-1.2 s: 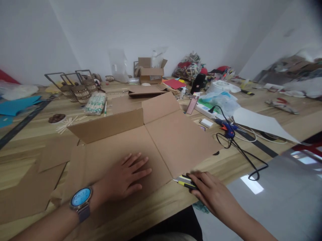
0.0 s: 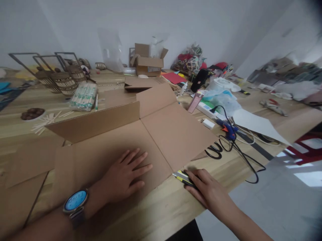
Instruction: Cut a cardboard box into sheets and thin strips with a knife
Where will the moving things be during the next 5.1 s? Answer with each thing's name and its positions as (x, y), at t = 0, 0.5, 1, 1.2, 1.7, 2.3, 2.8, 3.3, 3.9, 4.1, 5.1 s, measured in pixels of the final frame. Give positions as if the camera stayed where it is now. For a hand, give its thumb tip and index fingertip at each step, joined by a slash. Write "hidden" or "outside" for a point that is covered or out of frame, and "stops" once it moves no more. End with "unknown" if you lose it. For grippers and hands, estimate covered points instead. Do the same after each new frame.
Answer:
yellow and black utility knife: (188, 181) (186, 190) (186, 187) (187, 186) (185, 192) (186, 196) (187, 185) (185, 192) (181, 194) (178, 195) (170, 203)
left hand: (143, 182)/(151, 167) (143, 181)/(150, 167) (131, 180)/(139, 163) (126, 181)/(134, 163) (126, 180)/(136, 164) (126, 179)/(136, 163) (132, 176)/(139, 161) unknown
right hand: (188, 188)/(183, 174) (187, 198)/(183, 182) (188, 194)/(184, 177) (187, 194)/(183, 179) (186, 197)/(182, 183) (185, 202)/(181, 185) (187, 190)/(184, 177) (186, 198)/(182, 182) (182, 202)/(178, 187) (181, 203)/(178, 189) (173, 218)/(169, 197)

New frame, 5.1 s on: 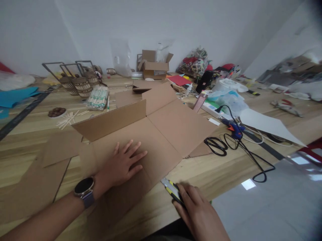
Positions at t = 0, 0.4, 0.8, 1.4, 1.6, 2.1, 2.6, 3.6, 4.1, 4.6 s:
yellow and black utility knife: (175, 192) (173, 195) (168, 200) (158, 209) (155, 218) (147, 216) (134, 233) (197, 182) (200, 182) (215, 186)
left hand: (141, 165)/(146, 153) (131, 160)/(137, 150) (129, 163)/(134, 150) (129, 163)/(134, 149) (129, 162)/(134, 150) (129, 163)/(134, 149) (129, 162)/(134, 150) (66, 217)/(65, 227) unknown
right hand: (177, 204)/(174, 187) (172, 201)/(172, 185) (171, 209)/(171, 192) (163, 219)/(163, 199) (160, 222)/(159, 201) (153, 223)/(153, 203) outside/(142, 219) (200, 186)/(191, 172) (195, 180)/(188, 167) (175, 175)/(173, 163)

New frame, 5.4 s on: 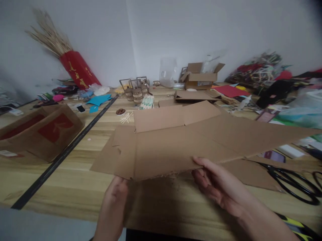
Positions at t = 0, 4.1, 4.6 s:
yellow and black utility knife: (292, 226) (292, 226) (261, 221)
right hand: (189, 157)/(203, 182) (292, 192)/(286, 198) (248, 221)/(234, 204)

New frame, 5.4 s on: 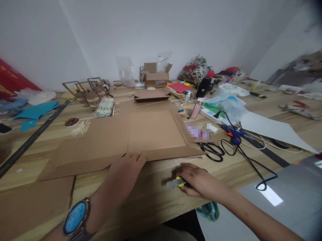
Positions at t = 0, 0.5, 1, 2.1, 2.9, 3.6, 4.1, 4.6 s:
large flattened cardboard box: (126, 139) (128, 153) stops
yellow and black utility knife: (184, 182) (207, 180) (153, 164) (149, 168) (158, 164) (167, 164) (184, 162) (187, 163)
left hand: (131, 162)/(144, 157) (139, 200)/(150, 187) (144, 207)/(150, 192) (154, 225)/(148, 188) (149, 220)/(146, 180) (143, 210)/(143, 181) (146, 219)/(143, 182) (159, 202)/(158, 177)
right hand: (183, 187)/(175, 180) (202, 181)/(196, 180) (150, 169)/(150, 165) (142, 169)/(142, 170) (148, 169)/(147, 172) (157, 168)/(155, 170) (173, 165)/(168, 167) (174, 167)/(172, 168)

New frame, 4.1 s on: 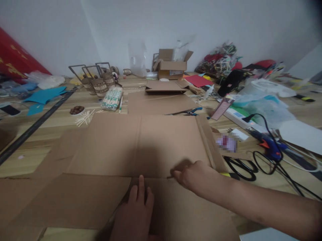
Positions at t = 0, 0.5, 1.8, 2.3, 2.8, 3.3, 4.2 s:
yellow and black utility knife: (204, 176) (207, 177) hidden (164, 170) (159, 171) (165, 171) (186, 174)
left hand: (150, 237)/(150, 189) (166, 217)/(167, 186) (166, 220)/(165, 186) (166, 232)/(158, 196) (168, 240)/(159, 195) (166, 240)/(160, 196) (161, 238)/(158, 198)

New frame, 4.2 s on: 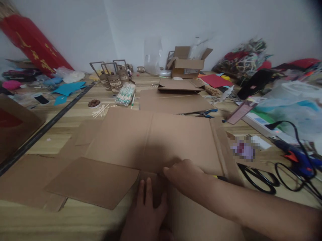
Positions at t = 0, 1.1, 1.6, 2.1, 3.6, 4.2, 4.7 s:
yellow and black utility knife: (194, 176) (262, 195) (263, 196) (265, 196) (301, 199) (201, 151) (204, 150)
left hand: (162, 233)/(162, 195) (161, 219)/(161, 182) (161, 215)/(159, 180) (160, 210)/(160, 185) (156, 218)/(150, 190) (141, 204)/(137, 184) unknown
right hand: (175, 175)/(171, 177) (232, 186)/(220, 188) unknown

